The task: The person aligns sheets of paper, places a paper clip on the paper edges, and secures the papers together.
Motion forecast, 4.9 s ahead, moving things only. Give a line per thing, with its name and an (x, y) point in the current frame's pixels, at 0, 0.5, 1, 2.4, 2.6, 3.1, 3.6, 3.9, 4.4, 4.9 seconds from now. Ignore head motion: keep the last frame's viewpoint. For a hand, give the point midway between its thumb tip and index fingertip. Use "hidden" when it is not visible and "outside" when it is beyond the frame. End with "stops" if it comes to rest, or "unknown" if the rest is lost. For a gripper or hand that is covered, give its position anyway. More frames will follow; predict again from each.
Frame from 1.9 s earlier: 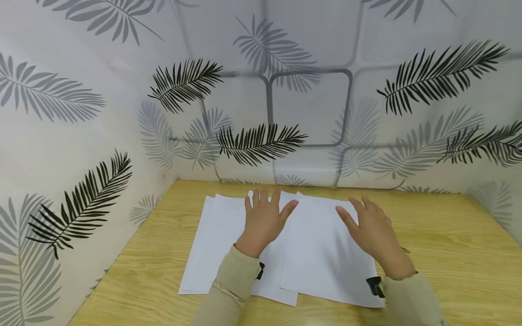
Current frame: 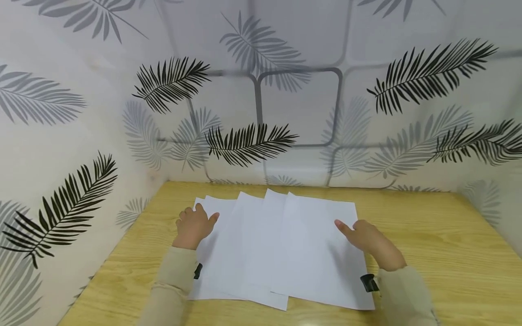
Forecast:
stack of white paper sheets: (276, 250) (276, 250) (278, 251) (284, 251) (285, 251) (287, 250) (290, 250) stops
left hand: (213, 207) (205, 219) (210, 222) (229, 221) (231, 220) (234, 216) (239, 216) (237, 218) (241, 217) (247, 224)
right hand: (340, 221) (342, 222) (343, 226) (340, 227) (339, 228) (338, 228) (338, 227) (338, 227) (335, 228) (329, 229)

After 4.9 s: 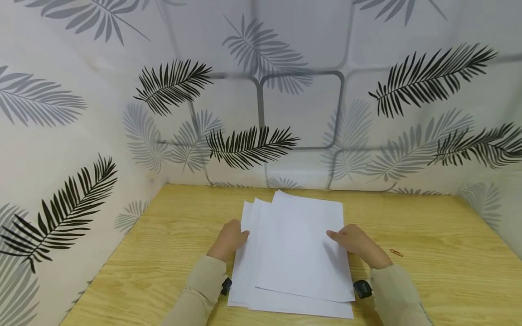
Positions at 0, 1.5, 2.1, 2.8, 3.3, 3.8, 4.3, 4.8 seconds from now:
stack of white paper sheets: (294, 252) (296, 253) (299, 253) (298, 245) (300, 236) (303, 221) (307, 200) (313, 185)
left hand: (248, 227) (259, 229) (266, 229) (264, 223) (263, 218) (264, 209) (264, 198) (268, 189)
right hand: (331, 232) (319, 228) (321, 232) (332, 222) (331, 220) (328, 209) (336, 194) (345, 187)

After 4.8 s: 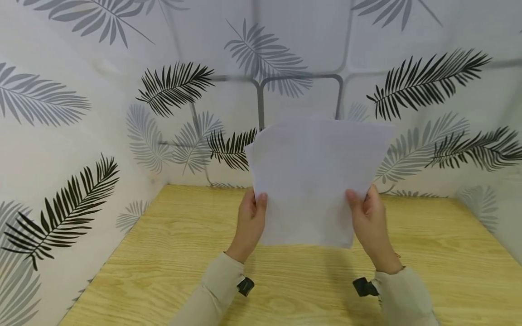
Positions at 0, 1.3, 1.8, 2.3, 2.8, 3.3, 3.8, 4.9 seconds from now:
stack of white paper sheets: (312, 186) (313, 219) (311, 213) (308, 209) (306, 201) stops
left hand: (268, 189) (267, 199) (268, 200) unknown

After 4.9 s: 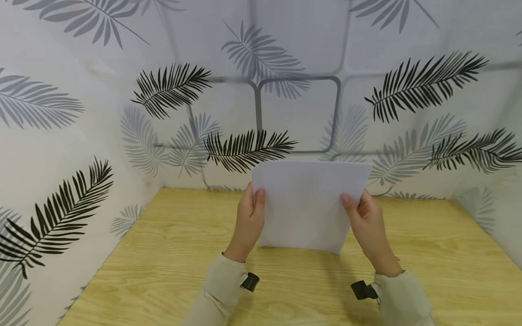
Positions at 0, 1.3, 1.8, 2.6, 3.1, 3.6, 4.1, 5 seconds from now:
stack of white paper sheets: (305, 205) (304, 206) (315, 214) (323, 224) (323, 230) (313, 235) (306, 236) (311, 252)
left hand: (266, 184) (269, 190) (273, 194) (273, 196) (271, 200) (261, 203) (259, 205) (259, 214)
right hand: (337, 190) (329, 197) (340, 197) (349, 200) (350, 206) (357, 209) (375, 220) (383, 247)

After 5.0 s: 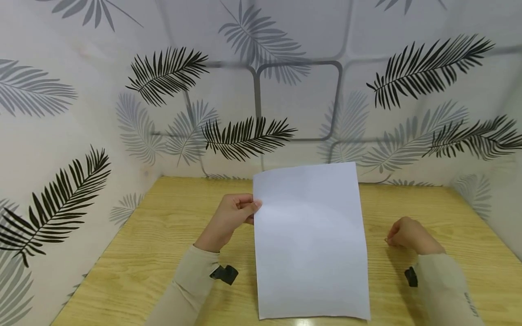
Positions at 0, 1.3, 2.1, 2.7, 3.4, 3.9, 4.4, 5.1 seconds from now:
stack of white paper sheets: (310, 240) (308, 244) (311, 246) (311, 246) (314, 245) (314, 247) stops
red paper clip: hidden hidden (383, 209) (390, 180) (383, 164) (370, 164) (349, 167) (317, 175)
left hand: (258, 204) (261, 205) (265, 205) (267, 201) (272, 200) (273, 199) (274, 199) (277, 200)
right hand: (380, 235) (380, 225) (375, 206) (383, 177) (380, 164) (367, 165) (347, 168) (318, 176)

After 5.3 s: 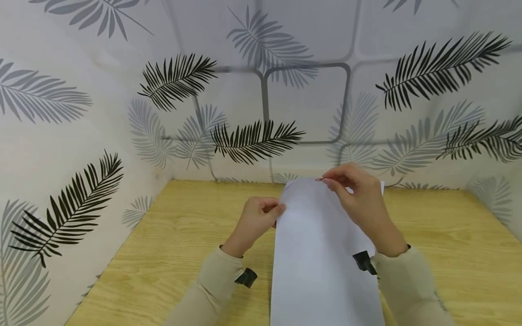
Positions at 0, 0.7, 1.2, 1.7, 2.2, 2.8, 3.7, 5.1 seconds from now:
red paper clip: (321, 179) (310, 183) (311, 185) (310, 187) (309, 186) (309, 184) (303, 187) (296, 179)
right hand: (322, 179) (312, 181) (311, 182) (312, 184) (310, 184) (308, 182) (303, 186) (343, 171)

